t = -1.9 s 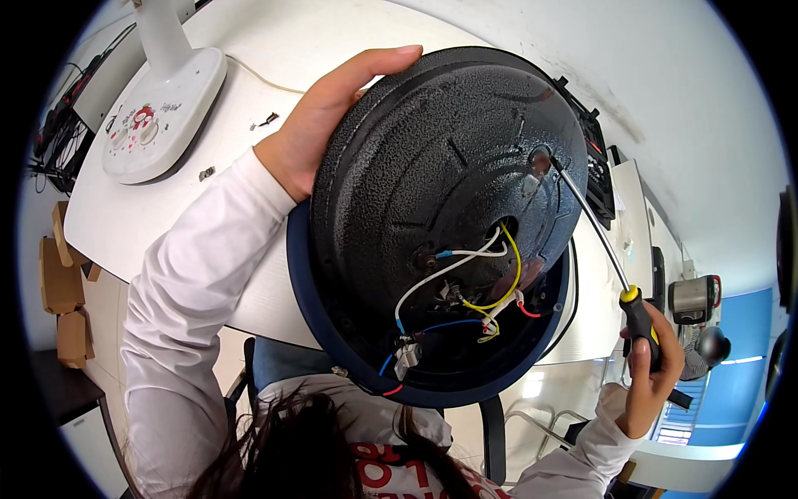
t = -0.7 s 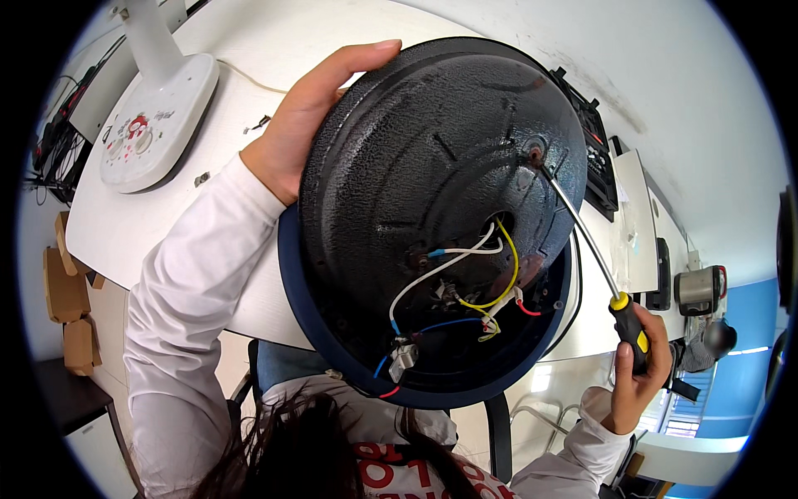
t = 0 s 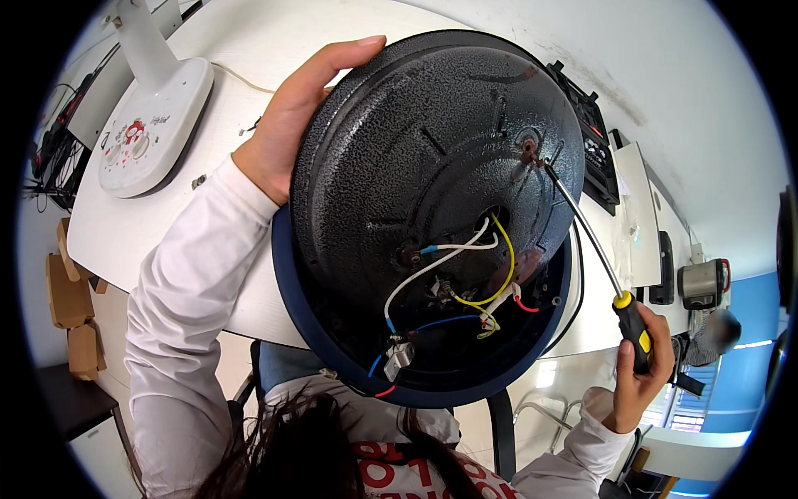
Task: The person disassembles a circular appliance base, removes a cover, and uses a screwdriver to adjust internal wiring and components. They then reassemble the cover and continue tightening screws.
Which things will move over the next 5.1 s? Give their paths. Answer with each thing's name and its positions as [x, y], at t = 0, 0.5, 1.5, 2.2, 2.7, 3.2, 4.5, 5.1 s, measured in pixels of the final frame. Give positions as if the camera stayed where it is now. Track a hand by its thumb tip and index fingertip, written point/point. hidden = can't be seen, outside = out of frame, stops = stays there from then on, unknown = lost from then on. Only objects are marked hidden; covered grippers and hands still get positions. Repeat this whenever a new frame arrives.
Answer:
black and yellow screwdriver: [612, 274] [624, 268] [598, 259] [594, 265] [595, 263] [589, 258] [586, 250] [593, 245]
small dark screw: [540, 162] [563, 154] [529, 143] [532, 153] [535, 147] [531, 140] [532, 130] [555, 134]
left hand: [356, 39]/[410, 71] [352, 38]/[405, 69] [349, 36]/[404, 62] [341, 36]/[389, 58] [338, 34]/[388, 54] unknown
right hand: [620, 343]/[637, 308] [626, 341]/[649, 310] [606, 327]/[625, 295] [598, 330]/[616, 299] [597, 330]/[617, 298] [592, 327]/[611, 293] [587, 319]/[604, 285] [596, 323]/[601, 290]

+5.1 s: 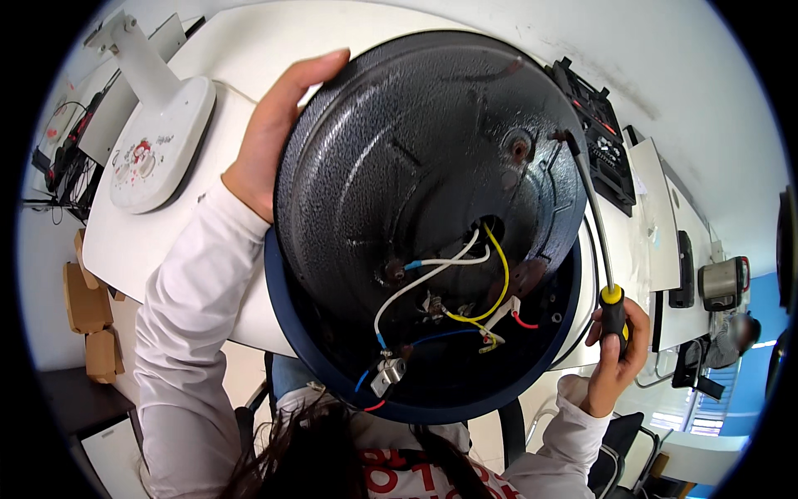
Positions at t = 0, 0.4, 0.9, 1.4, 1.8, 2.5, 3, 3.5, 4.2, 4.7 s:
black round metal pan with wires: hidden [440, 186] [404, 185] [394, 180] [406, 182] [437, 187] [443, 189] [438, 187] [425, 192] [433, 195]
black and yellow screwdriver: [605, 252] [631, 273] [604, 307] [629, 305] [629, 273] [597, 215] [642, 228] [593, 117] [586, 101] [576, 87]
small dark screw: [561, 135] [624, 176] [585, 241] [590, 242] [590, 242] [603, 234] [614, 229] [526, 173] [514, 148] [517, 148]
right hand: [608, 335]/[614, 299] [630, 318]/[632, 299] [604, 350]/[615, 328] [626, 345]/[640, 329] [601, 288]/[605, 277] [587, 242]/[596, 238] [617, 228]/[614, 225] [522, 187]/[530, 166] [523, 168]/[537, 152] [520, 166]/[543, 130]

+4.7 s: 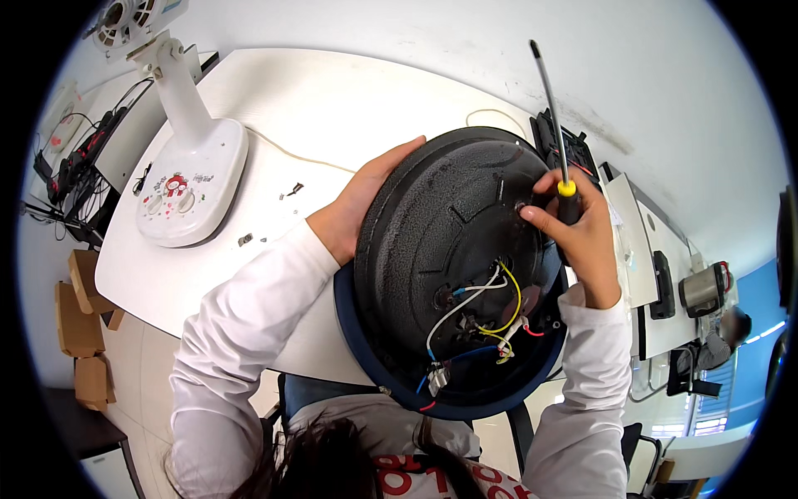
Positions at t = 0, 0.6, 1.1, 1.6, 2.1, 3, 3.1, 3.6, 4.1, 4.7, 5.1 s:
black round metal pan with wires: [459, 245] [456, 244] [489, 258] [585, 347] [554, 406] [540, 425] [538, 427] [534, 430] [533, 427] [535, 400] [506, 253]
black and yellow screwdriver: [562, 156] [531, 145] [606, 172] [737, 263] [745, 409] hidden hidden hidden hidden [738, 352] [635, 199]
gray heating plate: hidden hidden hidden [592, 278] [570, 314] [570, 337] [569, 339] [566, 343] [565, 347] [572, 342] hidden
left hand: [412, 135]/[457, 159] [416, 181]/[442, 196] [504, 245]/[518, 232] [604, 308]/[601, 261] [595, 353]/[598, 300] [563, 393]/[628, 320] [563, 397]/[628, 321] [566, 400]/[625, 327] [578, 400]/[626, 325] [572, 381]/[572, 343] [525, 236]/[556, 210]
right hand: [521, 219]/[537, 190] [515, 200]/[547, 132] [570, 251]/[592, 168] [646, 282]/[666, 249] [683, 315]/[677, 313] [683, 326]/[665, 338] [682, 326]/[664, 338] [678, 329]/[664, 340] [675, 327]/[667, 336] [621, 341]/[668, 302] [572, 271]/[629, 190]

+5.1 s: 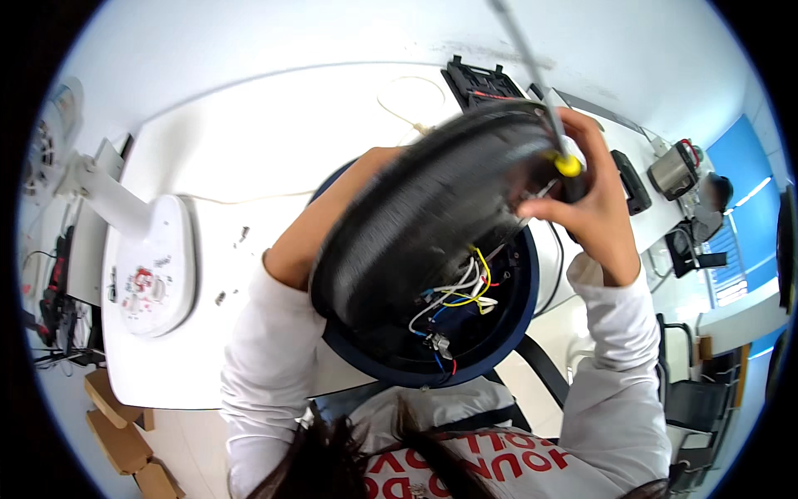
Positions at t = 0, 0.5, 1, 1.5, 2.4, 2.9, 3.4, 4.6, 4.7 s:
black round metal pan with wires: [436, 225] [405, 193] [401, 190] [393, 192] [401, 193] stops
black and yellow screwdriver: [554, 121] [465, 91] [518, 79] [657, 204] [593, 229] [578, 220] [571, 215] [578, 212] [579, 213]
left hand: [436, 211]/[469, 166] [273, 137]/[353, 131] [285, 134]/[348, 131] [252, 143]/[321, 135] [281, 135]/[346, 130] [282, 133]/[349, 126] [286, 133]/[351, 124] [301, 131]/[365, 120] [299, 131]/[366, 121]
right hand: [512, 214]/[546, 114] [462, 162]/[475, 89] [521, 141]/[529, 68] [680, 220]/[658, 182] [599, 272]/[603, 216] [603, 247]/[606, 231] [597, 244]/[599, 222] [615, 243]/[604, 228] [617, 243]/[604, 229]

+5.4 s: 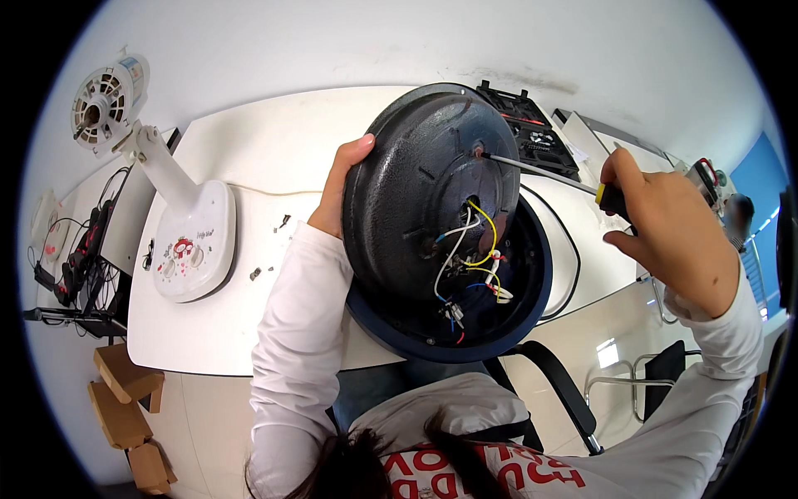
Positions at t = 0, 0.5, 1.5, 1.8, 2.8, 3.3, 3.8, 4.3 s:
black and yellow screwdriver: [582, 187] [577, 174] [580, 172] [576, 157] [577, 148] [574, 158] stops
small dark screw: [479, 153] [478, 154] [469, 151] [468, 149] [464, 148] stops
left hand: [364, 128]/[424, 133] [368, 127]/[456, 134] [366, 131]/[441, 135] [364, 127]/[444, 132] [363, 127]/[438, 128] [361, 126]/[429, 129] [361, 124]/[428, 126] [363, 123]/[435, 125]
right hand: [619, 212]/[618, 181] [623, 202]/[610, 170] [590, 182]/[600, 198] [591, 164]/[602, 152] [598, 159]/[599, 119] [588, 172]/[607, 164] [593, 183]/[604, 170] [592, 178]/[605, 151]

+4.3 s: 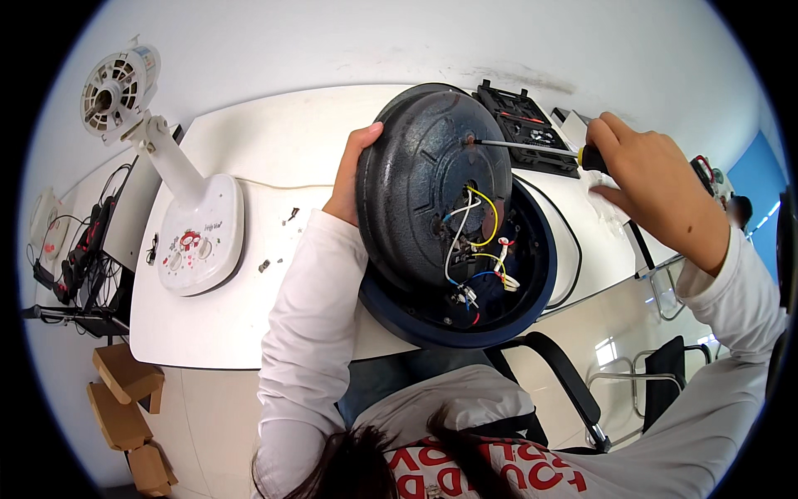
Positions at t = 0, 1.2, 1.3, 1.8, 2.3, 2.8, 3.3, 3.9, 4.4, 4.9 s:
black and yellow screwdriver: [574, 153] [568, 158] [571, 154] [563, 138] [566, 136] [566, 146] [562, 144] stops
left hand: [381, 114]/[446, 119] [376, 117]/[440, 120] [370, 116]/[442, 120] [372, 117]/[442, 119] [372, 117]/[438, 118] [367, 118]/[418, 121] [367, 118]/[413, 123] [359, 117]/[406, 121] [352, 117]/[402, 122] [352, 120]/[398, 122]
right hand: [594, 169]/[606, 144] [585, 169]/[598, 172] [589, 173]/[599, 175] [600, 151]/[600, 130] [611, 160]/[614, 128] [611, 178]/[606, 130] [599, 127]/[608, 132] [601, 152]/[613, 142] [607, 165]/[610, 131] [600, 158]/[604, 117]

